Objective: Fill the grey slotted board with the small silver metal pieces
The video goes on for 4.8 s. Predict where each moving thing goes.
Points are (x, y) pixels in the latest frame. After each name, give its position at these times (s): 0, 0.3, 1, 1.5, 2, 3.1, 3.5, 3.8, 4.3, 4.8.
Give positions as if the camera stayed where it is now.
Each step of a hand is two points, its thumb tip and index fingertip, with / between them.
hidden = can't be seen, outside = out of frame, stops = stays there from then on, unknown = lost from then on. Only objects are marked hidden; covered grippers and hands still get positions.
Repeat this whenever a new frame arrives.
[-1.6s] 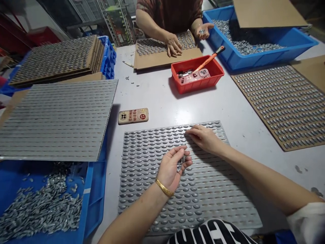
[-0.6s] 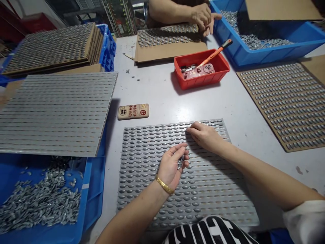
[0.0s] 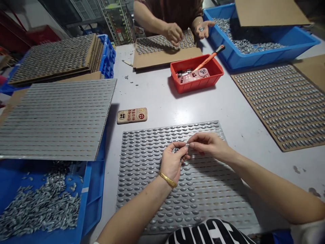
handful of small silver metal pieces: (176, 150) (185, 153) (187, 154) (193, 156) (193, 158) (188, 149) (195, 154) (197, 154) (202, 154) (195, 146)
left hand: (190, 147)/(185, 145) (188, 146)/(186, 141) (187, 142)/(190, 141) (198, 146)/(198, 144) (194, 146)/(193, 145) (202, 147)/(197, 145) (198, 146)/(196, 141) (199, 142)/(198, 144) (205, 138)/(208, 139) (197, 133)/(200, 133)
right hand: (191, 145)/(188, 146) (200, 135)/(195, 135) (195, 142)/(189, 138) (203, 146)/(197, 145) (204, 133)/(199, 131) (204, 141)/(200, 142) (211, 133)/(206, 132) (208, 133)/(202, 133) (204, 148)/(198, 146) (220, 133)/(215, 133)

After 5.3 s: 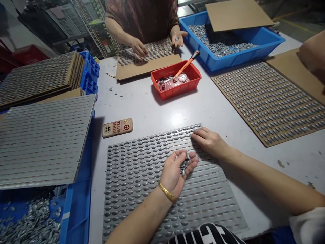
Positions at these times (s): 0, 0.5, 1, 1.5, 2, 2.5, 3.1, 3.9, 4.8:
handful of small silver metal pieces: (184, 163) (187, 162) (188, 164) (188, 166) (180, 164) (171, 164) (158, 171) (162, 174) (166, 169)
left hand: (187, 153)/(185, 153) (189, 152)/(190, 148) (189, 152)/(192, 150) (192, 153)/(194, 154) (190, 155)/(187, 154) (184, 160)/(181, 157) (157, 162)/(160, 157) (164, 167)/(165, 161) (166, 160)/(166, 154)
right hand: (197, 139)/(191, 138) (195, 155)/(185, 151) (205, 136)/(203, 136) (201, 132)/(200, 133) (207, 134)/(203, 133) (187, 161)/(182, 161) (184, 150)/(183, 151) (173, 145)/(172, 146) (177, 162)/(170, 160)

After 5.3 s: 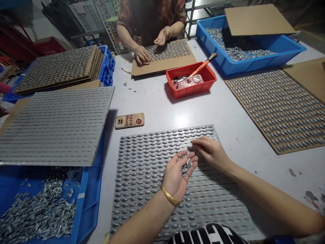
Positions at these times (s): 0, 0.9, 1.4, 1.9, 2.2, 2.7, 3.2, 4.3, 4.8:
handful of small silver metal pieces: (186, 165) (182, 164) (189, 164) (188, 165) (189, 163) (191, 163) (192, 163) (196, 165) (194, 165)
left hand: (189, 157)/(187, 153) (188, 156)/(187, 155) (191, 156)/(191, 152) (193, 155)/(190, 154) (191, 154)/(190, 152) (196, 155)/(193, 150) (198, 159)/(194, 152) (201, 158)/(198, 153) (199, 157)/(197, 153)
right hand: (197, 147)/(192, 144) (192, 147)/(189, 145) (201, 148)/(198, 148) (196, 139)/(193, 140) (197, 139)/(193, 140) (200, 157)/(193, 155) (207, 140)/(203, 139) (210, 134)/(206, 133) (204, 133)/(202, 135)

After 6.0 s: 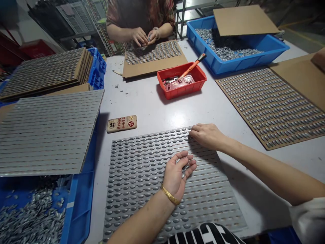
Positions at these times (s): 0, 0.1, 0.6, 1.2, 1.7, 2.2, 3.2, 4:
right hand: (193, 134)/(195, 137) (194, 134)/(195, 137) (199, 133)/(197, 133) (203, 131)/(202, 132) (206, 132)/(203, 133) (203, 133)/(200, 133) (188, 135)/(191, 137) (190, 133)/(190, 135)

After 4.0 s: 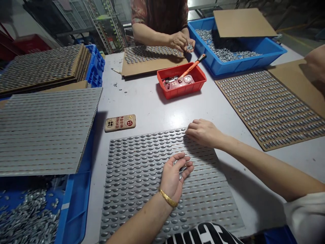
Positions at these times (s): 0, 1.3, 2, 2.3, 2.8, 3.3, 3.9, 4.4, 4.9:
handful of small silver metal pieces: (181, 167) (179, 169) (178, 169) (179, 168) (179, 169) (178, 170) (180, 172) (188, 169) (190, 165)
left hand: (186, 160)/(183, 156) (183, 160)/(181, 157) (182, 161)/(180, 157) (183, 160)/(181, 157) (184, 161)/(181, 157) (183, 162)/(180, 158) (184, 163)/(181, 158) (187, 157)/(190, 154) (198, 159)/(196, 157)
right hand: (189, 133)/(190, 135) (192, 134)/(194, 137) (191, 135)/(194, 137) (199, 130)/(198, 131) (198, 133)/(197, 134) (198, 134)/(198, 134) (194, 138)/(193, 139) (196, 164)/(188, 160) (206, 158)/(202, 159)

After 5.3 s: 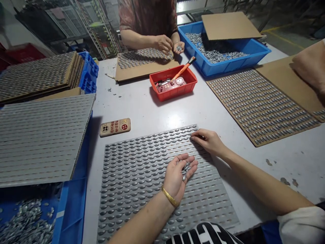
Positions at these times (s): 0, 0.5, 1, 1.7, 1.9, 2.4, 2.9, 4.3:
handful of small silver metal pieces: (185, 169) (183, 168) (185, 167) (181, 171) (184, 172) (180, 170) (173, 168) (165, 172)
left hand: (187, 161)/(186, 156) (180, 155)/(185, 155) (181, 150)/(192, 149) (182, 160)/(185, 155) (187, 162)/(186, 159) (188, 162)/(187, 158) (187, 164)/(183, 163) (176, 167)/(176, 168)
right hand: (193, 137)/(191, 137) (194, 137)/(191, 137) (190, 163)/(186, 162) (206, 136)/(199, 134) (203, 138)/(195, 138) (205, 139)/(196, 137) (191, 166)/(185, 165) (179, 167)/(172, 168)

